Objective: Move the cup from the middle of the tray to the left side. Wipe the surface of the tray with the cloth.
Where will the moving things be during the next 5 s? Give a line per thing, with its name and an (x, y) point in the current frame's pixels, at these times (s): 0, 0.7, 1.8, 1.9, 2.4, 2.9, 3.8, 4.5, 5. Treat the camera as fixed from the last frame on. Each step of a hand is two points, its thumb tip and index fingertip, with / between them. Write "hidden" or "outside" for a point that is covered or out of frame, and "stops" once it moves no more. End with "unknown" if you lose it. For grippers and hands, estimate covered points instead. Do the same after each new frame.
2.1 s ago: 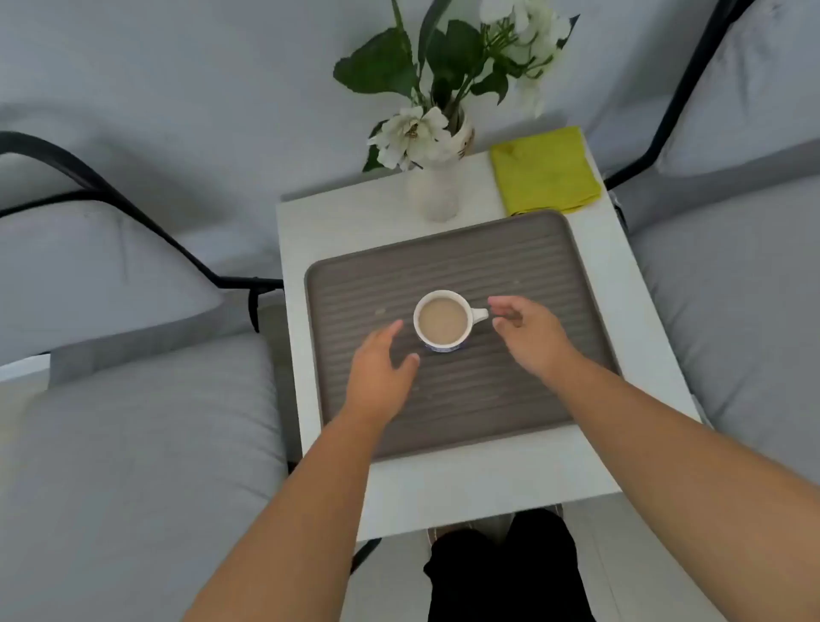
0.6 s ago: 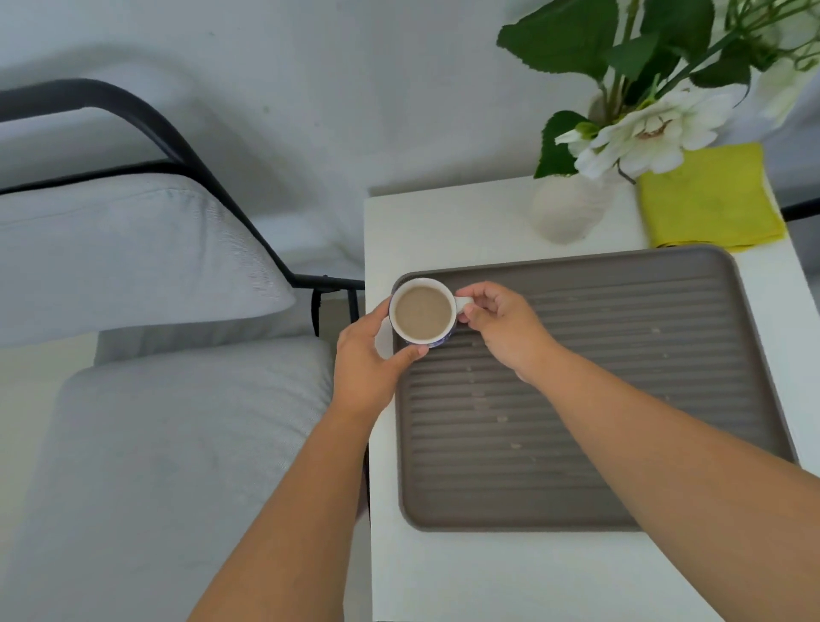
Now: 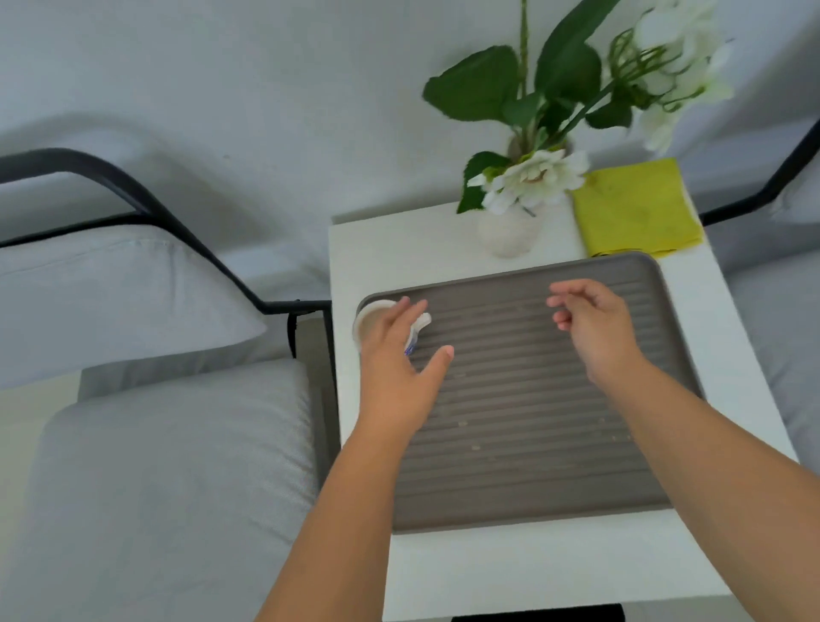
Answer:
yellow cloth: (634, 209) (634, 209) (664, 325) (630, 347) (568, 421) (575, 415) (683, 449) (564, 429) (568, 445)
left hand: (450, 347)/(427, 300) (619, 239)/(604, 224) (666, 332)/(649, 292) (618, 371)/(608, 323) (479, 458)/(477, 426) (419, 478)/(378, 440) (459, 527)/(378, 440) (459, 529)/(377, 440) (461, 528)/(367, 441)
right hand: (568, 302)/(553, 292) (686, 246)/(682, 233) (691, 296)/(636, 293) (652, 322)/(630, 315) (582, 410)/(609, 371) (510, 414)/(512, 386) (612, 433)/(622, 406) (528, 473)/(512, 445) (515, 480)/(503, 448)

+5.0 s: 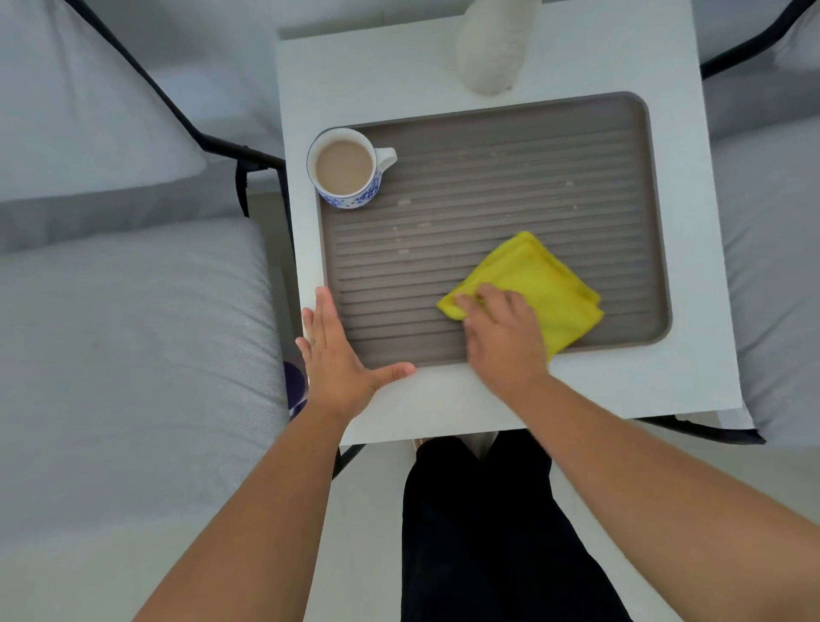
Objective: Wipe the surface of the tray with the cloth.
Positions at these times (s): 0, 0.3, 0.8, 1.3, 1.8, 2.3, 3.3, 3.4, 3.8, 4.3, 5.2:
yellow cloth: (527, 294) (461, 290) (629, 301) (444, 309) (596, 292) (459, 244) (440, 253) (453, 249) (617, 244) (424, 251) (423, 236)
right hand: (472, 325)/(463, 298) (425, 347)/(411, 317) (575, 335)/(567, 312) (404, 351)/(390, 330) (536, 281)/(534, 260) (416, 279)/(405, 260) (392, 291)/(386, 272) (408, 276)/(403, 260) (585, 212)/(592, 200) (383, 273)/(375, 250) (381, 254)/(368, 243)

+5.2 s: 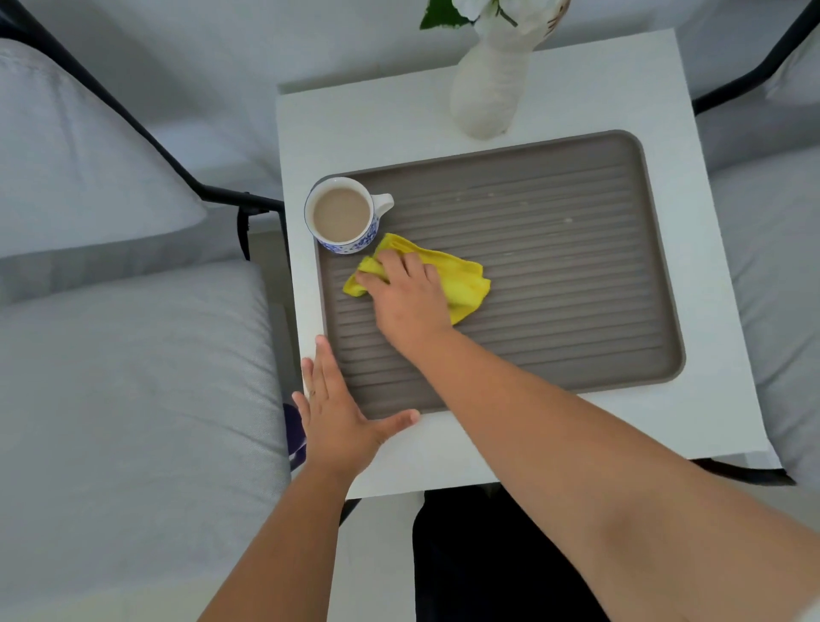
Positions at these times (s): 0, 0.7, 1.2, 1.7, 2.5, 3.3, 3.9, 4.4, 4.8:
yellow cloth: (423, 278) (590, 287) (548, 272) (549, 264) (494, 253) (489, 240) (452, 233) (593, 211) (454, 221)
right hand: (381, 298)/(368, 286) (543, 274)/(546, 250) (512, 267)/(500, 248) (506, 261)/(505, 236) (464, 277)/(442, 257) (455, 260)/(434, 246) (415, 253)/(398, 228) (556, 209)/(548, 191) (417, 226)/(400, 206)

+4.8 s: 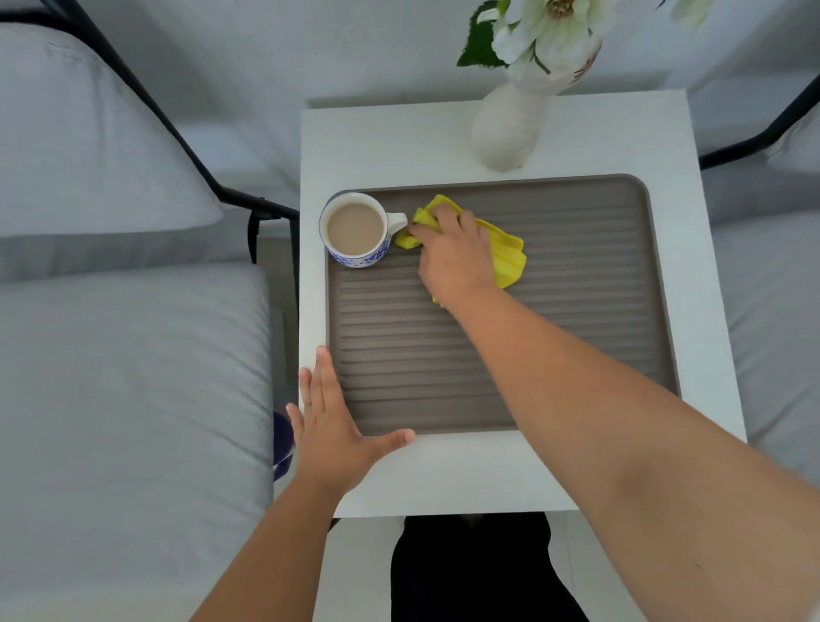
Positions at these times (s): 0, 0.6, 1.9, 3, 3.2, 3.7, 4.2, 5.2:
yellow cloth: (464, 246) (487, 246) (631, 314) (444, 286) (435, 286) (585, 302) (431, 362) (472, 382)
right hand: (428, 248)/(413, 226) (452, 257)/(435, 234) (603, 313)/(589, 287) (413, 296)/(400, 274) (408, 296)/(389, 273) (560, 307)/(549, 278) (402, 396)/(380, 362) (461, 417)/(426, 413)

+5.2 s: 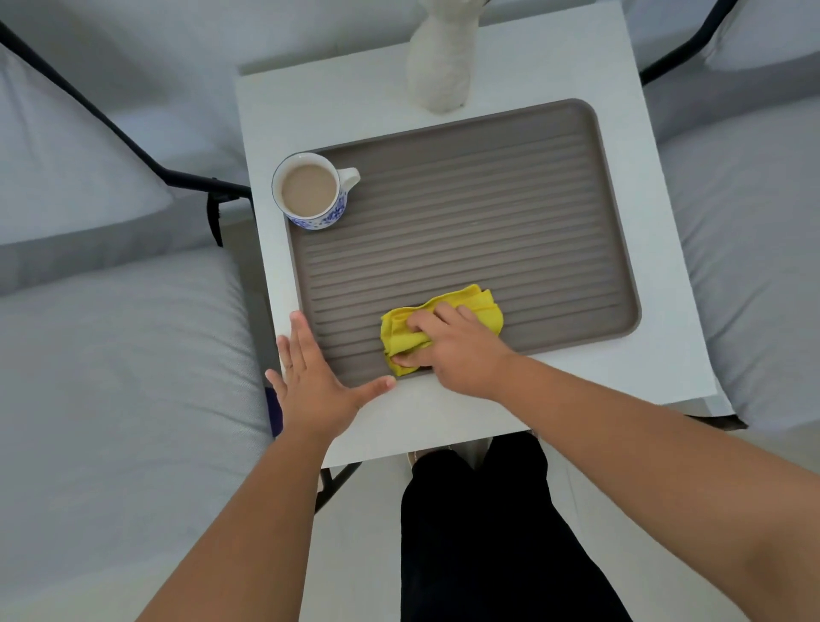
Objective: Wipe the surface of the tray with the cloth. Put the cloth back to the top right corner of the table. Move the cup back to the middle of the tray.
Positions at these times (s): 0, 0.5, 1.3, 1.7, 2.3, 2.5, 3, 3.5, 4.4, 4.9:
blue and white cup: (310, 192) (310, 192) (310, 192) (310, 192) (310, 192) (310, 192) (310, 192) (310, 192) (377, 218) (458, 243)
yellow cloth: (442, 324) (542, 303) (567, 282) (610, 210) (621, 4) (596, 35) (595, 44) stops
left hand: (396, 377)/(296, 313) (392, 374)/(295, 327) (548, 288)/(547, 306) (568, 223)/(554, 184) (575, 35)/outside (566, 51)/(560, 47) (469, 202)/(484, 178) (347, 227)/(259, 175) (395, 250)/(319, 177) (469, 277)/(413, 193)
right hand: (437, 358)/(403, 361) (526, 297)/(545, 247) (592, 281)/(597, 278) (638, 195)/(666, 167) outside (641, 33)/(631, 17) (556, 118)/(552, 90) (385, 165)/(373, 149) (427, 211)/(425, 198) (507, 242)/(509, 230)

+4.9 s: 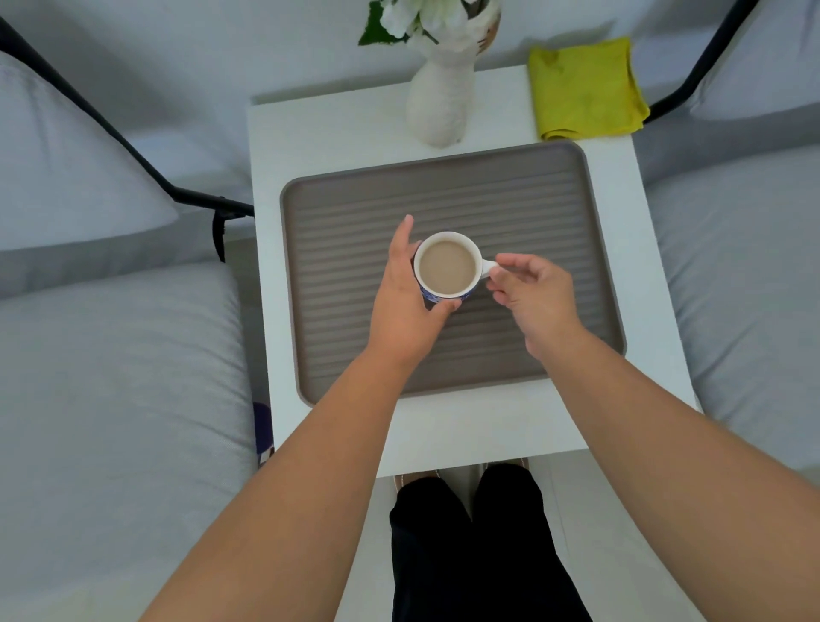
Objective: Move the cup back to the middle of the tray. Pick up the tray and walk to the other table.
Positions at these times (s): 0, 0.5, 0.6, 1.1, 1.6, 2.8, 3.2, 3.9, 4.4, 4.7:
gray-brown ribbed tray: (448, 272) (448, 272) (448, 272) (448, 272) (440, 277) outside hidden hidden hidden hidden
left hand: (457, 303)/(405, 220) (456, 317)/(403, 240) (439, 326)/(383, 253) (327, 339)/(297, 308) (290, 342)/(273, 327) unknown
right hand: (495, 271)/(497, 260) (512, 280)/(511, 266) (545, 288)/(538, 270) (600, 295)/(619, 276) (608, 295)/(610, 284) (624, 335)/(537, 138) unknown

